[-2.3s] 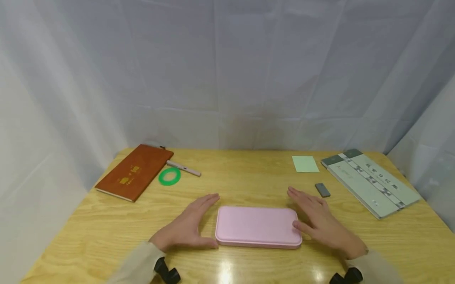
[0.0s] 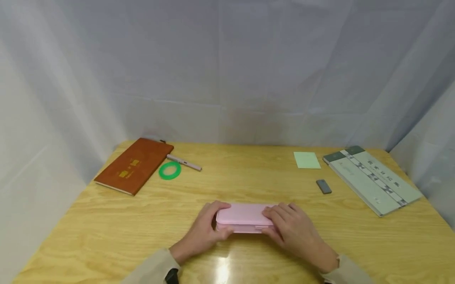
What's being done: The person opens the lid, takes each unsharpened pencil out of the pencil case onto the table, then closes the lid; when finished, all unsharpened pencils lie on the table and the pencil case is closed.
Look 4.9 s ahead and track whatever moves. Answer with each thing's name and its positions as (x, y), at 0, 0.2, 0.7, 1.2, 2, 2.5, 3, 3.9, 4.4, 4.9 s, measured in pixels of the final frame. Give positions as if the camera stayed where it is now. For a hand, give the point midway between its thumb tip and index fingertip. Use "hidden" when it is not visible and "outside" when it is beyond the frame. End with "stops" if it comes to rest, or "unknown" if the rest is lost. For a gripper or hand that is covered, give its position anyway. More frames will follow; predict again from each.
pink pencil case: (255, 218) (255, 218) (258, 221) (260, 214) stops
red pencil: hidden hidden hidden (259, 213) (259, 213) (259, 215) (261, 218) (339, 220) stops
right hand: (256, 218) (256, 218) (259, 210) (257, 175) (259, 207) (260, 215) (264, 215) (328, 217) (278, 211) (250, 214)

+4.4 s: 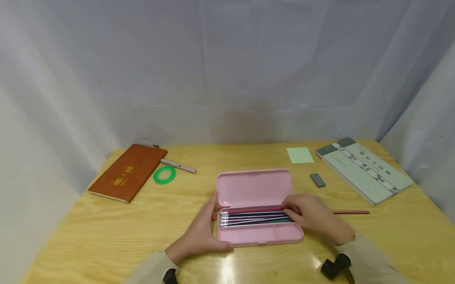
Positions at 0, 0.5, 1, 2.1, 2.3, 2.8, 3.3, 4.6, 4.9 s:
red pencil: (256, 211) (255, 211) (255, 214) (333, 215) stops
dark striped pencil: hidden hidden hidden hidden hidden (256, 214) (257, 215) (341, 223) (335, 219)
right hand: (274, 207) (247, 212) (250, 210) (320, 214) (312, 211) (277, 206) (253, 211) (333, 221) (321, 216)

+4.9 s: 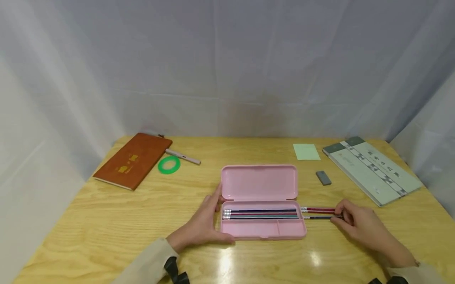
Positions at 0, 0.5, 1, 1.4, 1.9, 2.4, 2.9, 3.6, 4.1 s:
dark blue pencil: (261, 211) (261, 211) (261, 211) (261, 209) (291, 206) (350, 228) (340, 218) stops
red striped pencil: (261, 214) (261, 214) (261, 214) (261, 214) (261, 214) (261, 214) (261, 214) (261, 211) (309, 209)
right hand: (325, 215) (319, 211) (274, 208) (258, 208) (287, 207) (341, 226) (311, 212) (258, 209) (301, 207)

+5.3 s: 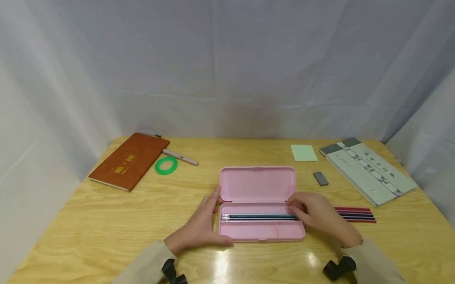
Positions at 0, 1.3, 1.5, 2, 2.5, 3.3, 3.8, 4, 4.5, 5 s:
teal pencil: (259, 216) (358, 232) (350, 229) (345, 225) stops
dark blue pencil: (259, 219) (259, 219) (259, 219) (259, 219) (258, 212) (359, 236) (344, 226) stops
white and dark striped pencil: (259, 221) (259, 221) (259, 221) (259, 221) (259, 221) (259, 221) (259, 221) (259, 221) (259, 215) (268, 208)
right hand: (280, 206) (347, 229) (338, 227) (274, 214) (248, 212) (344, 231) (296, 220) (272, 215) (258, 211) (267, 206)

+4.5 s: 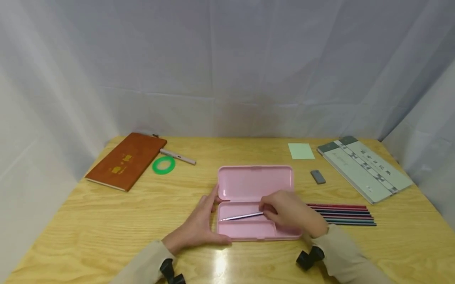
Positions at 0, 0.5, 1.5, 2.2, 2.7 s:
pink pencil case: (257, 204) (257, 204) (257, 204) (259, 206) (259, 219)
white and dark striped pencil: (257, 214) (266, 206) (338, 225) (343, 226) (343, 226)
right hand: (256, 210) (264, 205) (310, 216) (287, 173) (283, 220)

